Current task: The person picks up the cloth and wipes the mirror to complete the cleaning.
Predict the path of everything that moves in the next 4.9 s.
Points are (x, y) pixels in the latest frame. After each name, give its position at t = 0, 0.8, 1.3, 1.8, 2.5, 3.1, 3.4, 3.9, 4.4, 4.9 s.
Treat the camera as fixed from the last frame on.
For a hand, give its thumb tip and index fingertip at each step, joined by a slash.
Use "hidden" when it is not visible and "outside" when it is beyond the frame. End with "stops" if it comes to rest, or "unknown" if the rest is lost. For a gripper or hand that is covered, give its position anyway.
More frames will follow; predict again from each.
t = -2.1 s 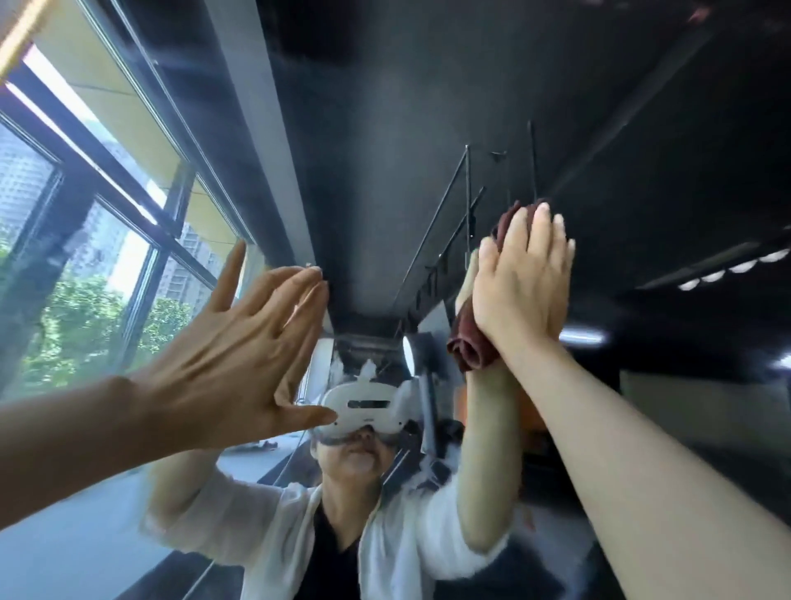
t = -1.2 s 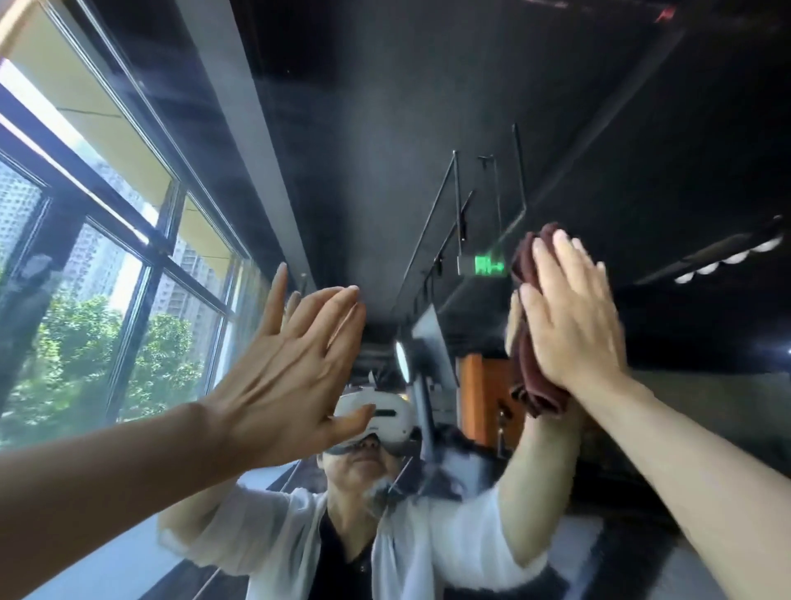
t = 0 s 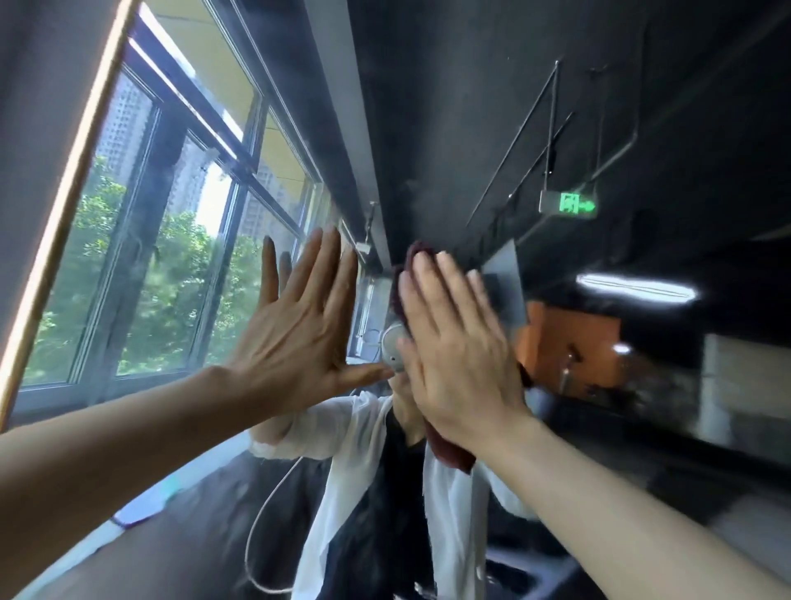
dark maroon cloth: (445, 353) (487, 364) (547, 344) (309, 254) (516, 257) (224, 191) (165, 216) (271, 212) (239, 238) (408, 238)
left hand: (400, 354)/(345, 241) (420, 451)/(372, 317) (411, 445)/(371, 317) (293, 324)/(241, 245) (385, 307)/(340, 216) (181, 271)/(120, 223) (162, 289)/(108, 238) (176, 295)/(131, 179) (205, 298)/(175, 191) (290, 296)/(253, 207)
right hand: (407, 324)/(415, 268) (455, 327)/(479, 274) (523, 302)/(556, 257) (269, 215)/(287, 160) (485, 215)/(513, 170) (167, 151)/(191, 85) (104, 179)/(103, 114) (221, 180)/(240, 123) (192, 203)/(196, 155) (370, 201)/(390, 155)

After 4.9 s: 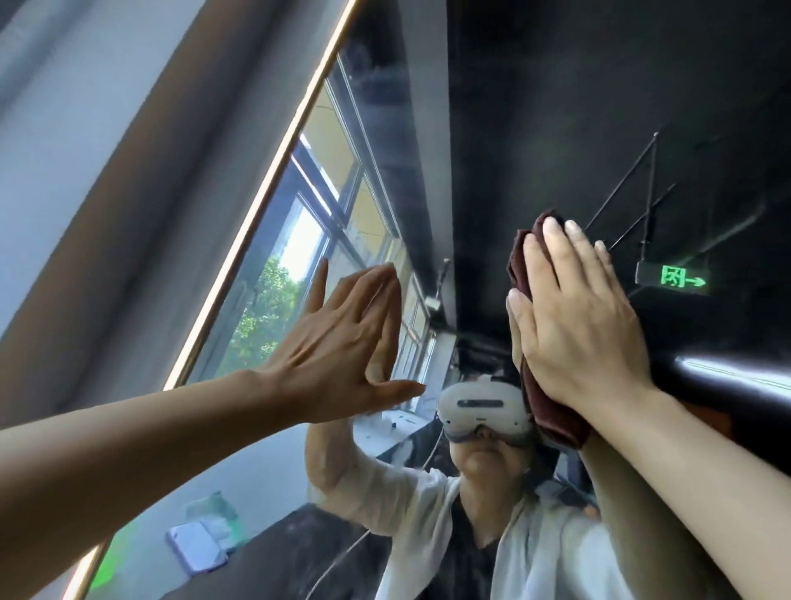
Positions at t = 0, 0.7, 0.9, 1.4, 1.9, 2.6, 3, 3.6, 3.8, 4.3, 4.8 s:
dark maroon cloth: (556, 328) (347, 232) (502, 241) outside (428, 337) (350, 397) (416, 486) (230, 482) (376, 566) (255, 599) outside
left hand: (427, 379)/(391, 281) (318, 311)/(295, 241) (439, 360)/(407, 270) (664, 531)/(638, 385) (397, 458)/(361, 347) (287, 527)/(254, 413) (272, 594)/(230, 450) (209, 589)/(176, 473) outside/(208, 509) outside/(133, 560) outside
right hand: (519, 286)/(538, 239) (318, 195)/(331, 143) (482, 203)/(502, 156) outside (392, 295)/(419, 242) (309, 365)/(333, 301) (367, 444)/(400, 372) (178, 466)/(204, 392) (336, 525)/(351, 445) (194, 580)/(230, 489) outside/(206, 522)

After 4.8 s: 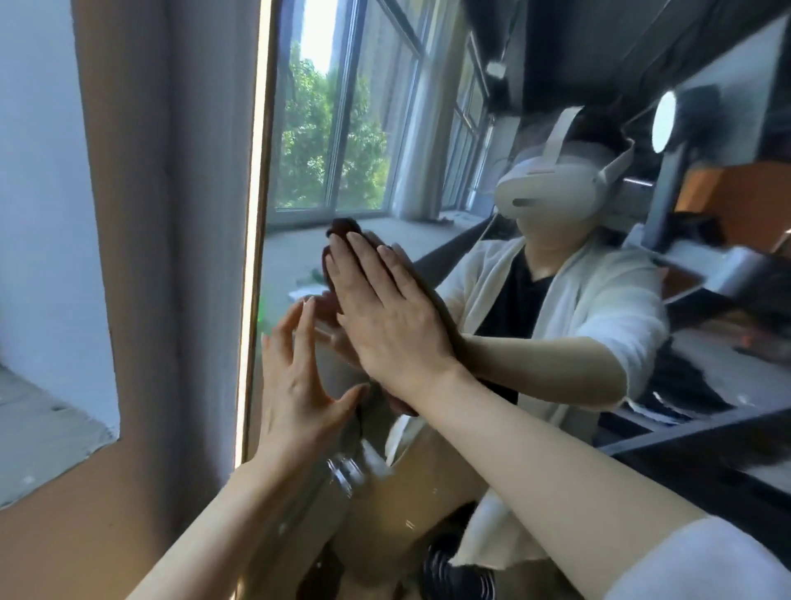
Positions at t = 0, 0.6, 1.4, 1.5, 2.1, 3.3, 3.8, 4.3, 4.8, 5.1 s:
dark maroon cloth: (377, 312) (600, 412) (650, 445) (631, 497) (638, 510) (697, 441) (557, 376) outside (701, 482) outside
left hand: (374, 382)/(316, 299) (455, 465)/(438, 368) (524, 528)/(514, 406) (517, 525)/(516, 406) (507, 519)/(520, 406) (496, 499)/(503, 396) (510, 463)/(511, 377) (602, 539)/(617, 428) (612, 530)/(625, 439) (743, 598)/(755, 495)
right hand: (344, 303)/(336, 239) (545, 382)/(591, 331) (601, 413)/(655, 367) (583, 478)/(623, 436) (591, 493)/(621, 451) (658, 410)/(719, 368) (523, 350)/(534, 294) outside (659, 456)/(694, 410) outside

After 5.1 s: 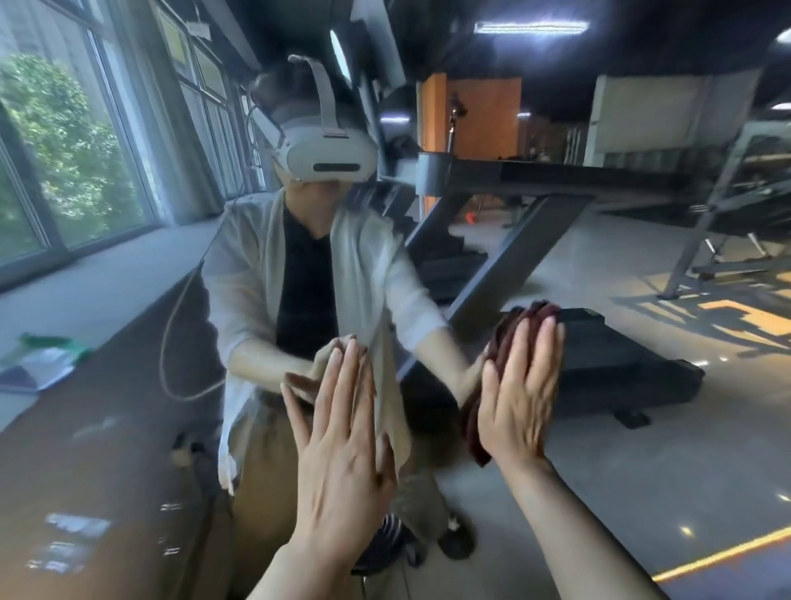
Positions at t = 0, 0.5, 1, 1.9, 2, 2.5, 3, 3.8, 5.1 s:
dark maroon cloth: (510, 374) (498, 323) (366, 202) (22, 431) (12, 463) outside outside outside (126, 480)
left hand: (380, 429)/(362, 352) (394, 377)/(383, 305) (307, 335)/(265, 268) outside outside outside outside outside (167, 487)/(103, 444)
right hand: (497, 353)/(529, 318) (473, 304)/(496, 253) (313, 175)/(338, 100) outside outside outside outside outside (210, 446)/(185, 386)

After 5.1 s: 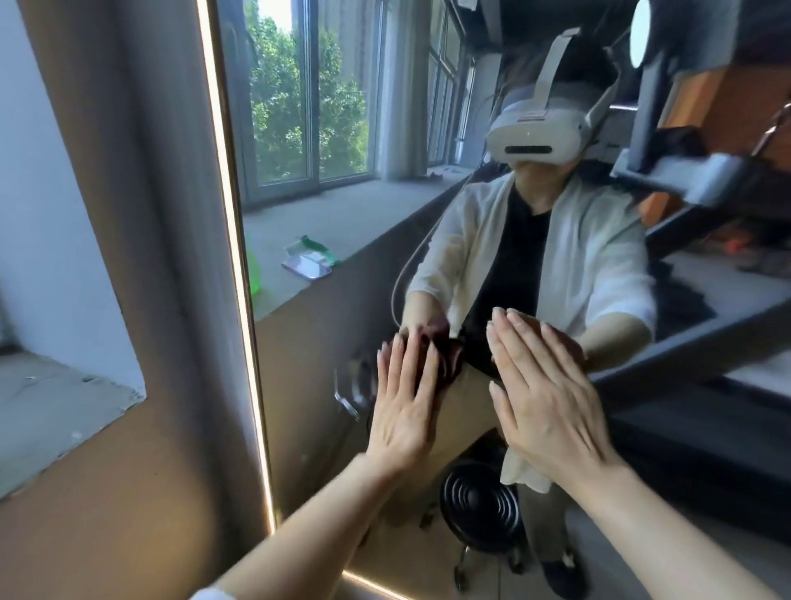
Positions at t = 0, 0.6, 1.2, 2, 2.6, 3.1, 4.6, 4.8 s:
dark maroon cloth: (418, 369) (448, 398) (483, 412) (515, 431) (693, 454) (525, 368) outside outside
left hand: (429, 387)/(427, 336) (445, 423)/(461, 380) (479, 443)/(509, 402) (497, 458)/(541, 425) (607, 446)/(608, 404) (489, 395)/(473, 346) (710, 417)/(757, 361) (768, 393)/outside
right hand: (499, 373)/(500, 317) (535, 409)/(540, 353) (583, 434)/(587, 379) (612, 484)/(607, 421) (725, 440)/(754, 401) (492, 369)/(486, 325) outside outside

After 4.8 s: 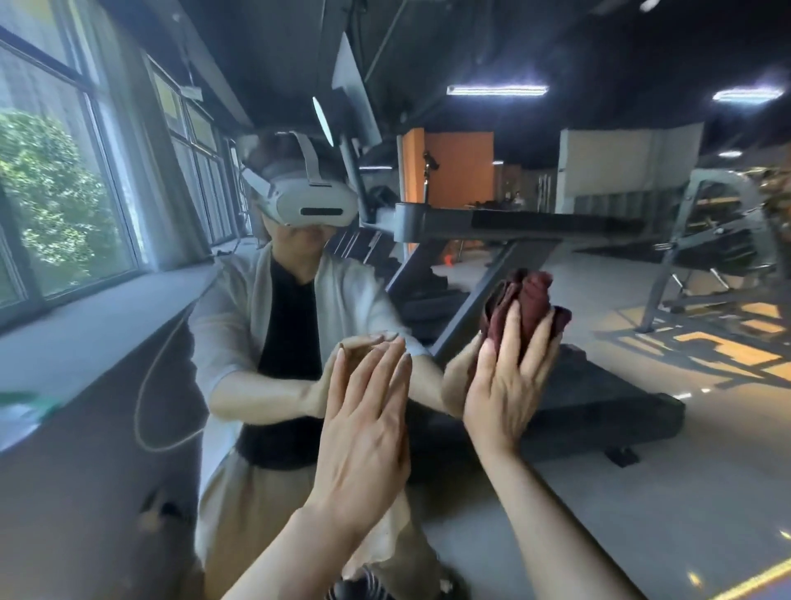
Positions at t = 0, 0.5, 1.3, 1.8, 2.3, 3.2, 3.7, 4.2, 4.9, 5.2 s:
dark maroon cloth: (522, 328) (349, 200) (462, 132) outside outside (523, 206) (568, 267) (506, 323) (543, 402) (388, 538)
left hand: (394, 409)/(405, 352) (249, 275)/(245, 208) (216, 215)/(226, 159) (246, 142)/(227, 66) (467, 112)/(464, 56) (461, 319)/(469, 263) (475, 372)/(488, 330) (427, 458)/(435, 400) (408, 594)/(370, 497) outside/(296, 534)
right hand: (491, 338)/(513, 308) (345, 231)/(327, 174) (424, 137)/(469, 107) outside (521, 8)/outside (501, 222)/(513, 176) (545, 285)/(556, 244) (483, 343)/(488, 303) (517, 417)/(534, 381) (357, 577)/(332, 538)

